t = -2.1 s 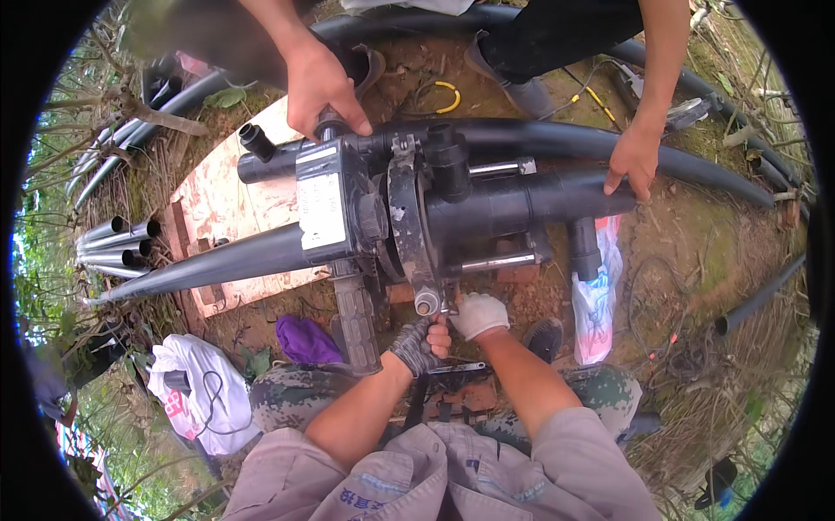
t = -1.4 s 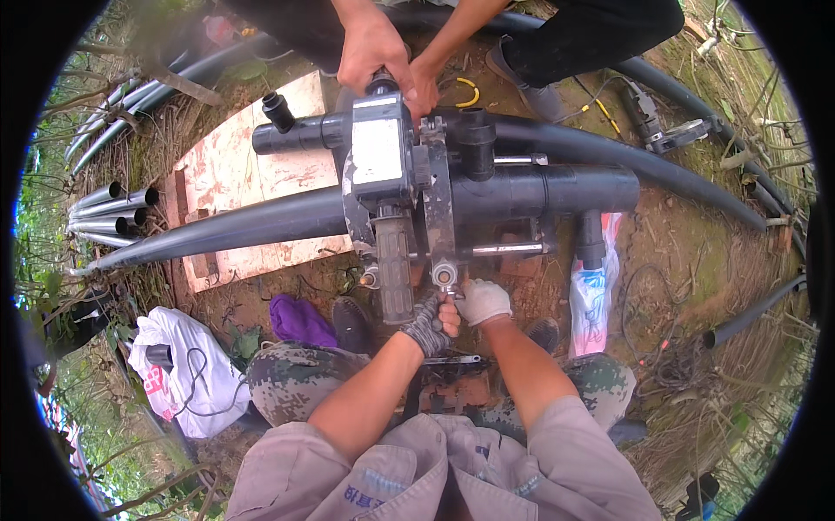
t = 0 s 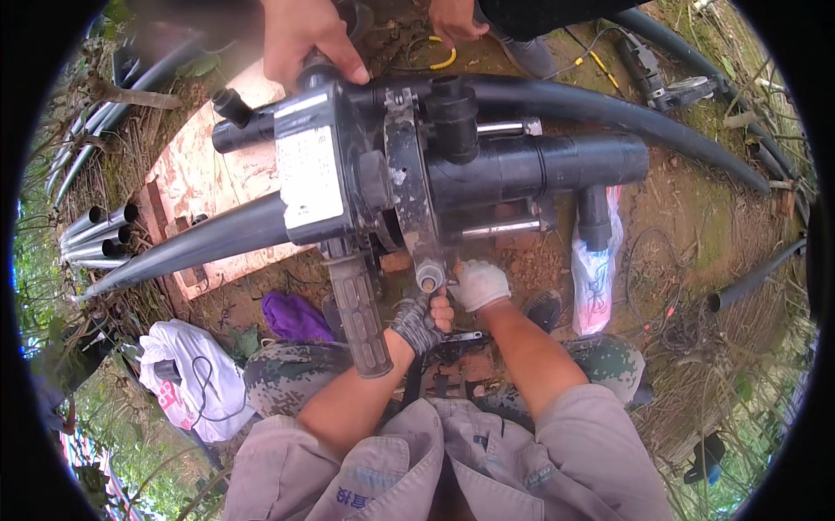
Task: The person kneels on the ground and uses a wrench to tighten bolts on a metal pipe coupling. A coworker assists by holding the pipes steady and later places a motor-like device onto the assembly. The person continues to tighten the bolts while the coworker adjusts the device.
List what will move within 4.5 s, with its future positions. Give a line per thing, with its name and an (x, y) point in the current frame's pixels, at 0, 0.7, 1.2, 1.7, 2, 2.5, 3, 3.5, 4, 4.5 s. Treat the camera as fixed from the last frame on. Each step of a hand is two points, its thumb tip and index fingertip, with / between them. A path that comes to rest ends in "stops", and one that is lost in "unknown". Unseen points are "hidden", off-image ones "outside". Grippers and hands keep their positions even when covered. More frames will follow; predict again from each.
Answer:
metal wrench handle: (438, 294) (441, 273) (440, 276) (441, 276) (441, 276) (441, 274) (439, 272) (438, 271) (436, 271) (439, 264)
left hand: (433, 280)/(434, 291) (435, 269)/(441, 279) (432, 272)/(440, 283) (430, 269)/(438, 282) (431, 271)/(439, 282) (431, 269)/(440, 281) (430, 264)/(440, 277) (429, 263)/(442, 276) (431, 269)/(434, 280) (437, 266)/(439, 275)
right hand: (453, 282)/(462, 272) (459, 267)/(466, 262) (449, 276)/(458, 267) (451, 276)/(457, 267) (451, 277)/(457, 268) (451, 276)/(460, 270) (451, 274)/(458, 267) (449, 277)/(458, 267) (450, 279)/(457, 270) (454, 272)/(460, 262)

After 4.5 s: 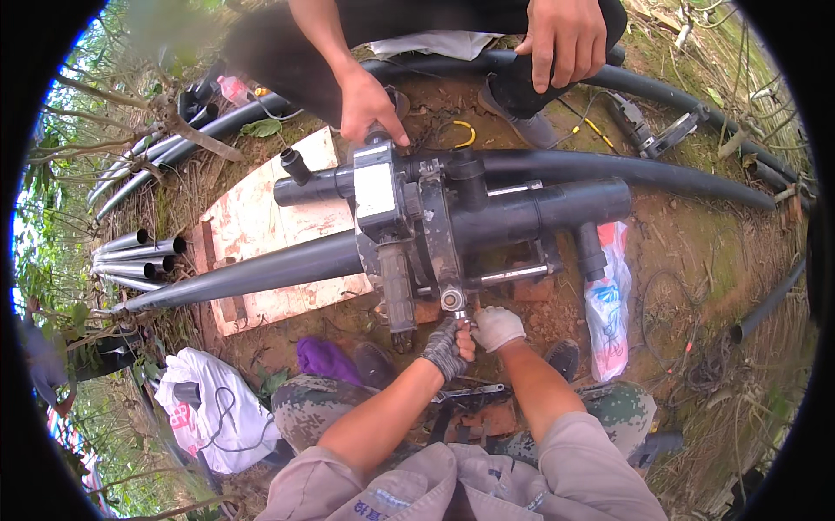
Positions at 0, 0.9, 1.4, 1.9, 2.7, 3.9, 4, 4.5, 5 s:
metal wrench handle: (462, 318) (480, 304) (473, 316) (467, 318) (464, 328) (458, 328) stops
left hand: (460, 319)/(461, 327) (501, 321)/(497, 326) (496, 335)/(490, 331) (486, 337)/(484, 338) (485, 342)/(479, 339) (478, 343)/(465, 335) (479, 344)/(466, 335) (479, 342)/(467, 332) (455, 320)/(468, 335)
right hand: (476, 328)/(481, 320) (487, 312)/(503, 307) (488, 320)/(498, 313) (489, 320)/(496, 315) (482, 328)/(489, 318) (473, 329)/(481, 325) stops

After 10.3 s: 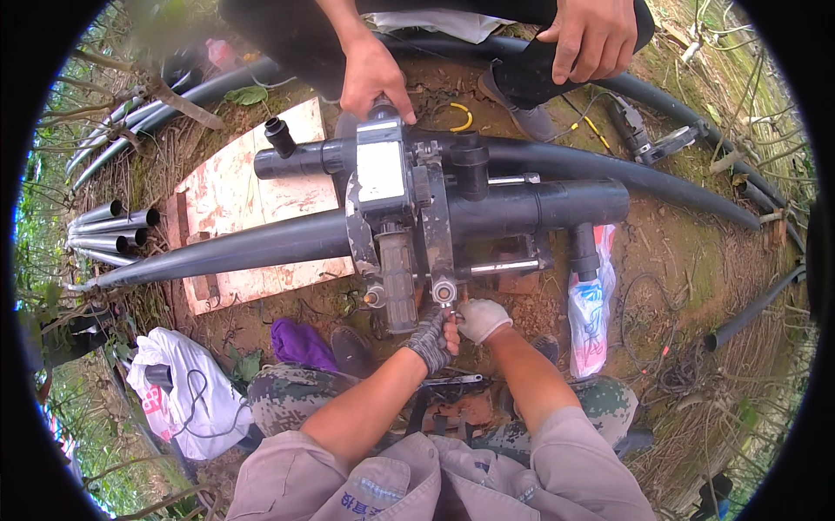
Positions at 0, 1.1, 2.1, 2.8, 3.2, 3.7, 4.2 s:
metal wrench handle: (447, 314) (442, 310) (445, 311) (457, 317) (460, 305) stops
left hand: (446, 308)/(451, 317) (441, 309)/(442, 317) (443, 307)/(445, 319) (451, 306)/(457, 318) (465, 302)/(467, 313) (471, 296)/(475, 308) (470, 308)/(478, 319)
right hand: (459, 320)/(465, 318) (456, 323)/(461, 318) (455, 319)/(463, 319) (460, 320)/(469, 317) (481, 319)/(484, 313) (491, 317)/(493, 308) (483, 323)/(489, 317)

